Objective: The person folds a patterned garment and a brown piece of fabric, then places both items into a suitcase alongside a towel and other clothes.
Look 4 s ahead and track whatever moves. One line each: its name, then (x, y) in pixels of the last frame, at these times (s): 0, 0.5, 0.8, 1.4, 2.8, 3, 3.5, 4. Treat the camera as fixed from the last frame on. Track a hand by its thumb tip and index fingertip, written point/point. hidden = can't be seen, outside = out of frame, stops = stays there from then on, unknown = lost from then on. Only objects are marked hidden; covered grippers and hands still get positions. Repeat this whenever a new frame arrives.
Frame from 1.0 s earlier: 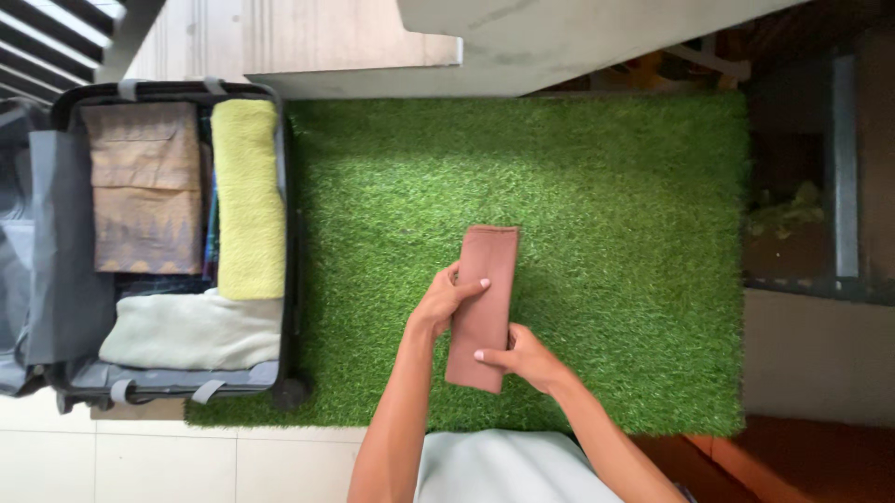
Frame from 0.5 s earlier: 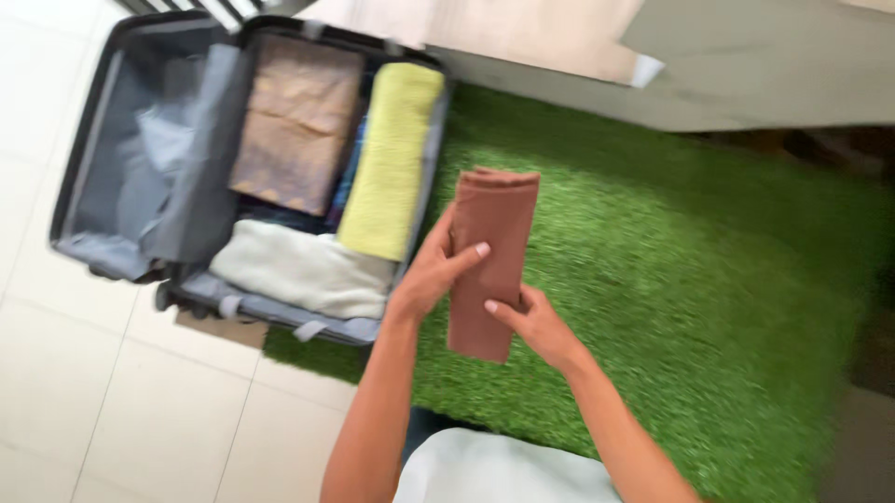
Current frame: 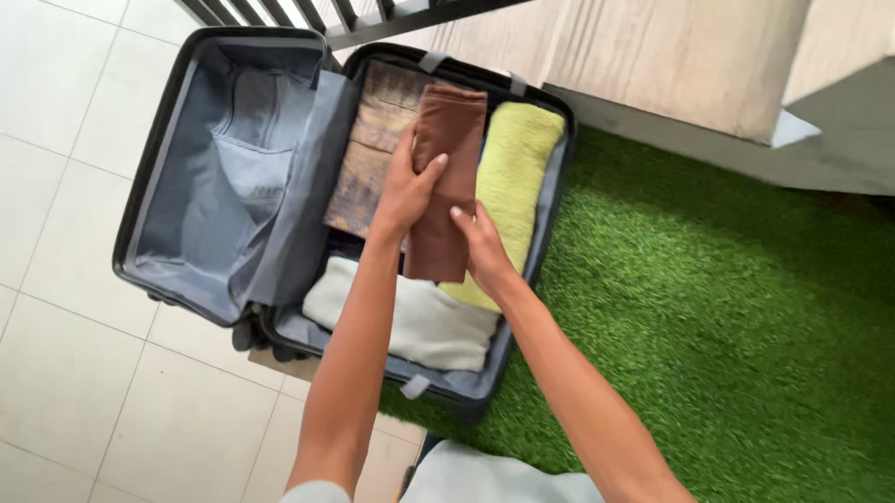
folded brown fabric: (443, 183) (468, 178) (470, 181) (460, 185) (462, 189) (465, 188) (462, 179) (467, 178)
left hand: (446, 157)/(425, 113) (466, 140)/(463, 117) (469, 144)/(460, 102) (483, 161)/(480, 121) (497, 167)/(495, 130) (500, 168)/(495, 130) (510, 270)/(502, 228) (457, 249)/(447, 204)
right hand: (457, 212)/(450, 201) (470, 200)/(468, 193) (462, 209)/(459, 227) (469, 252)/(468, 240) (478, 259)/(471, 257) (480, 259)/(474, 257) (469, 175)/(465, 145) (453, 167)/(450, 128)

